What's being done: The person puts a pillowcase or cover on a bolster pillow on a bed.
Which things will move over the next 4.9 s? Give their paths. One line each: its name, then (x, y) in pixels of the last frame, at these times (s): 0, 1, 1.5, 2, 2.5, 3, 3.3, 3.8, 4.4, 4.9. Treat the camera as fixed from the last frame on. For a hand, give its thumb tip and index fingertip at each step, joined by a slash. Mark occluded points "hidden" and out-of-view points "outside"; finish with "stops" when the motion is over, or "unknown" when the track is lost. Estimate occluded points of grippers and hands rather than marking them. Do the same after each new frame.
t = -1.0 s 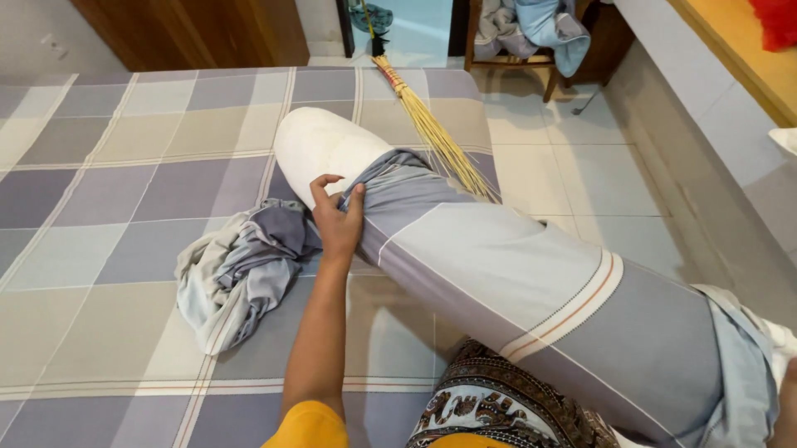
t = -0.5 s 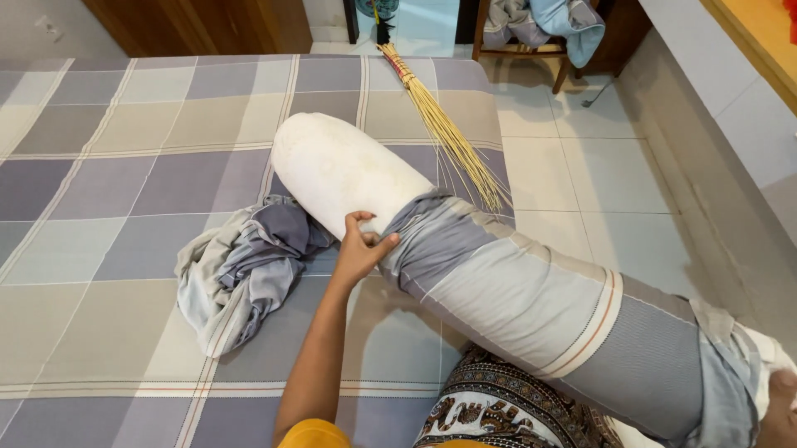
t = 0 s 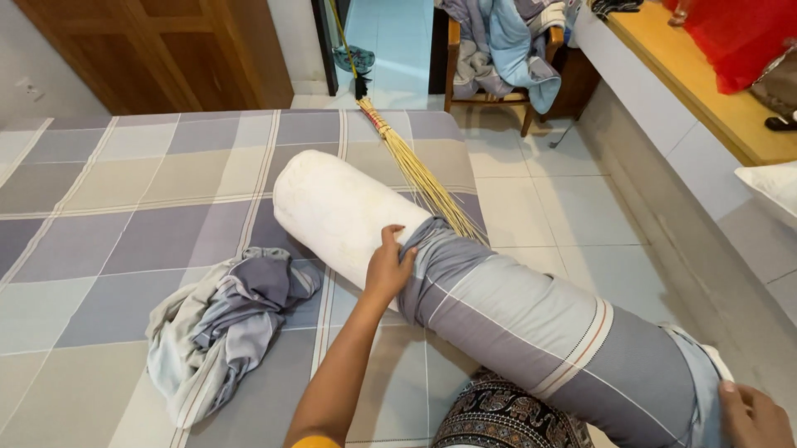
white bolster pillow: (504, 301) (449, 328) (467, 346) (483, 317) (455, 335) (451, 333) (462, 335) (510, 315) (469, 359) (434, 363)
grey plaid bolster cover: (560, 333) (492, 353) (511, 376) (490, 322) (489, 364) (492, 362) (500, 366) (555, 339) (482, 365) (457, 377)
left hand: (414, 250)/(398, 227) (389, 319)/(355, 299) (451, 259)/(432, 234) (381, 160)/(369, 157) (336, 283)/(322, 281) (349, 313)/(334, 303) (394, 282)/(366, 261) (440, 247)/(421, 227) (322, 253)/(302, 236) (298, 334)/(278, 324)
right hand: (726, 379)/(735, 396) (477, 294)/(476, 295) (483, 338)/(493, 327) (497, 322)/(530, 315) (500, 343)/(513, 340) (509, 304)/(505, 310) (519, 325)/(522, 335) (510, 342)/(550, 334) (523, 413)/(547, 397) (460, 314)/(477, 310)

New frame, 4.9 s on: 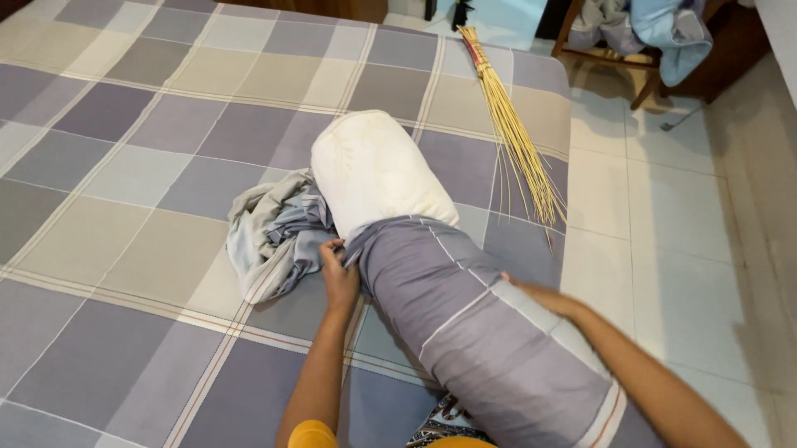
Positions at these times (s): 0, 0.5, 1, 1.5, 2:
white bolster pillow: (473, 317) (474, 316) (508, 295) (500, 314) (502, 302)
grey plaid bolster cover: (492, 336) (489, 336) (533, 326) (535, 347) (508, 309)
left hand: (353, 255)/(338, 241) (365, 257)/(350, 242) (397, 214)/(367, 189) (486, 215)/(482, 179) (390, 122)/(376, 113)
right hand: (513, 280)/(530, 282) (549, 307)/(561, 323) (571, 306)/(576, 320) (504, 343)/(541, 345) (527, 355)/(554, 358)

